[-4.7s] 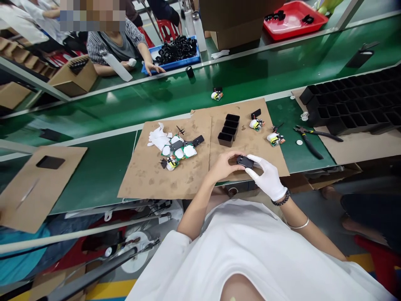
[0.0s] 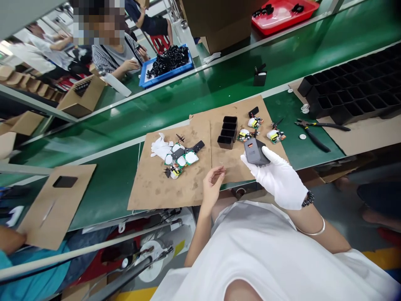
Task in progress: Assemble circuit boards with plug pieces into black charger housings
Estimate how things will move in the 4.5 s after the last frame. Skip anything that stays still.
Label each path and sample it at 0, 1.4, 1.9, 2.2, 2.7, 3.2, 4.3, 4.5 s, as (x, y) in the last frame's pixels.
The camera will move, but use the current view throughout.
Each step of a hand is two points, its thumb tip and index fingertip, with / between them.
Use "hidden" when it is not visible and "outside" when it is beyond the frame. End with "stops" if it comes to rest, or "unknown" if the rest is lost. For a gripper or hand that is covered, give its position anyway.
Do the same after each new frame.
assembled black charger: (255, 152) (188, 101) stops
circuit board with plug piece: (245, 135) hidden (254, 148) (252, 146) (262, 148) (275, 165) (260, 155) (261, 156)
black charger housing: (225, 142) (225, 142) (234, 161) (239, 167) (238, 170) (238, 180) (234, 177) (244, 182)
left hand: (224, 173)/(223, 168) (228, 162)/(217, 151) (239, 163)/(230, 152) (243, 171)/(237, 164) (242, 176)/(233, 168) (241, 186)/(231, 180) (251, 185)/(230, 168) (260, 195)/(242, 172)

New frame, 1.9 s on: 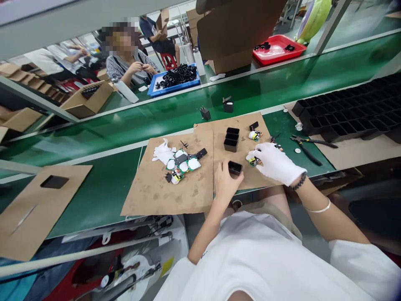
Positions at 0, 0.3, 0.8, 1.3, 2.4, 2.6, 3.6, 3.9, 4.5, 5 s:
circuit board with plug piece: (253, 158) (251, 156) (262, 158) (275, 174) (260, 163) (262, 165) (262, 180) (262, 182) (261, 184) (259, 187)
black charger housing: (235, 169) (240, 174) (240, 177) (242, 183) (236, 183) (246, 188) (249, 179) (249, 181) stops
left hand: (239, 171)/(231, 160) (244, 179)/(237, 171) (243, 182)/(235, 175) (244, 191)/(235, 184) (253, 191)/(233, 174) (261, 201)/(243, 178) (255, 185)/(248, 177) (258, 187)/(250, 182) (266, 192)/(250, 185) (258, 189)/(249, 183)
right hand: (256, 161)/(250, 157) (245, 158)/(251, 156) (272, 149)/(261, 148) (288, 173)/(274, 160) (273, 167)/(266, 156) (274, 166)/(267, 158) (258, 198)/(277, 181) (258, 204)/(280, 188) (258, 205)/(279, 194) (255, 208)/(278, 196)

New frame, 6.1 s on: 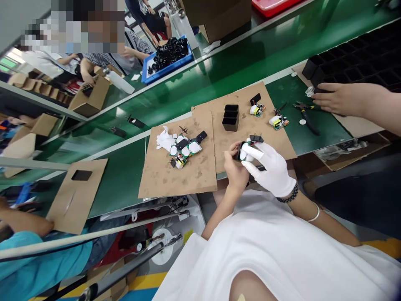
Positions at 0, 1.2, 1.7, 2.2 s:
circuit board with plug piece: (247, 152) (258, 165) (255, 167) (252, 169)
black charger housing: (240, 153) (241, 167) (243, 174) (237, 170)
left hand: (250, 156)/(240, 154) (266, 178)/(251, 150) (274, 185)/(254, 155) (263, 175)/(246, 153)
right hand: (246, 159)/(243, 149) (264, 173)/(263, 153) unknown

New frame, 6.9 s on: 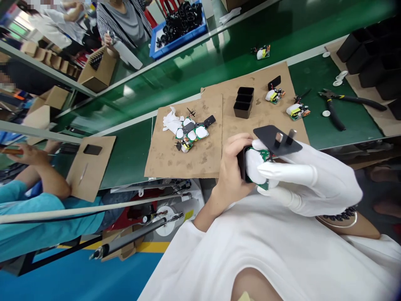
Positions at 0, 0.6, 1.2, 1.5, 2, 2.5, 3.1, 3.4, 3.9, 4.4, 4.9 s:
circuit board with plug piece: hidden (255, 144) (257, 138) (257, 135) (254, 138) (255, 137) hidden hidden hidden hidden hidden
black charger housing: (243, 164) (254, 147) (257, 142) (257, 141) (255, 142) (255, 142) (264, 139) (271, 128) (283, 132) (283, 135) (285, 138)
circuit board with plug piece: (262, 52) (262, 52) (262, 52) (262, 52) (262, 52) (262, 52) (262, 52) (262, 52) (198, 57) (222, 93) (222, 93)
left hand: (273, 177)/(253, 142) (267, 149)/(256, 136) (266, 143)/(254, 131) (266, 146)/(253, 129) (265, 148)/(247, 131) (260, 147)/(250, 134) (222, 133)/(216, 119) (205, 88)/(196, 80) (205, 70)/(198, 68) (261, 117)/(263, 111) (282, 126)/(286, 127)

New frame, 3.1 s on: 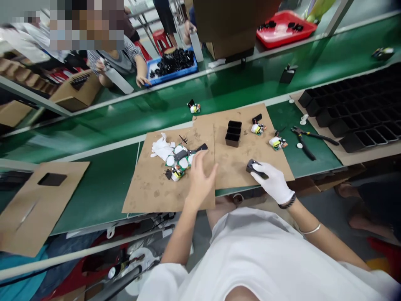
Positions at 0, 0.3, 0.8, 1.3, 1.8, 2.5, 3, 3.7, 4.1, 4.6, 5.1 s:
black charger housing: (254, 168) (260, 157) (273, 158) (276, 162) (282, 167) (277, 166) (277, 167) (283, 167) (290, 167) (289, 171) (278, 169)
circuit board with plug piece: (194, 107) (194, 107) (193, 99) (212, 125) stops
left hand: (216, 163)/(210, 150) (197, 118)/(189, 111) (197, 104)/(191, 101) (251, 150)/(251, 144) (269, 157)/(271, 158) (263, 161)/(272, 160) (265, 159)/(269, 158) (251, 166)/(251, 163) (251, 166)/(251, 164) (252, 168)/(252, 166) (254, 170)/(254, 168)
right hand: (254, 173)/(251, 167) (261, 166)/(257, 160) (268, 167)/(266, 160) (267, 168)/(267, 161) (266, 169)/(264, 161) (266, 169)/(265, 159) (266, 168)/(263, 161) (282, 161)/(279, 158) (287, 157)/(281, 157) (280, 165)/(269, 163) (268, 164)/(261, 157)

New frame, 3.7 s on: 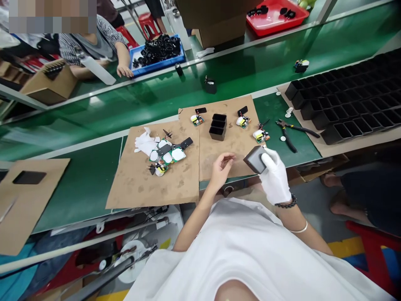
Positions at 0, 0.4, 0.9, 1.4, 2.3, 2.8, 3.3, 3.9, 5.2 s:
black charger housing: (256, 160) (260, 159) (256, 164) (246, 162) (223, 91) (205, 74) (194, 84) stops
circuit board with plug piece: (302, 65) (302, 65) (302, 65) (302, 65) (302, 65) (302, 65) (227, 65) (238, 157) (238, 153)
black charger housing: (217, 133) (217, 133) (217, 133) (217, 133) (217, 133) (217, 133) (217, 133) (217, 133) (222, 162)
left hand: (234, 159)/(234, 157) (234, 160)/(235, 158) (234, 161)/(235, 160) (235, 163)/(238, 161) (222, 177)/(226, 171) (222, 176)/(224, 168) (223, 179)/(225, 168) (225, 151)/(216, 135) (230, 171)/(219, 154)
right hand: (261, 154)/(260, 151) (265, 150)/(259, 150) (256, 158)/(245, 156) (246, 157)/(238, 150) (232, 94)/(233, 88) (215, 75)/(219, 72) (231, 80)/(234, 78) (249, 159)/(228, 158) (240, 155)/(239, 153)

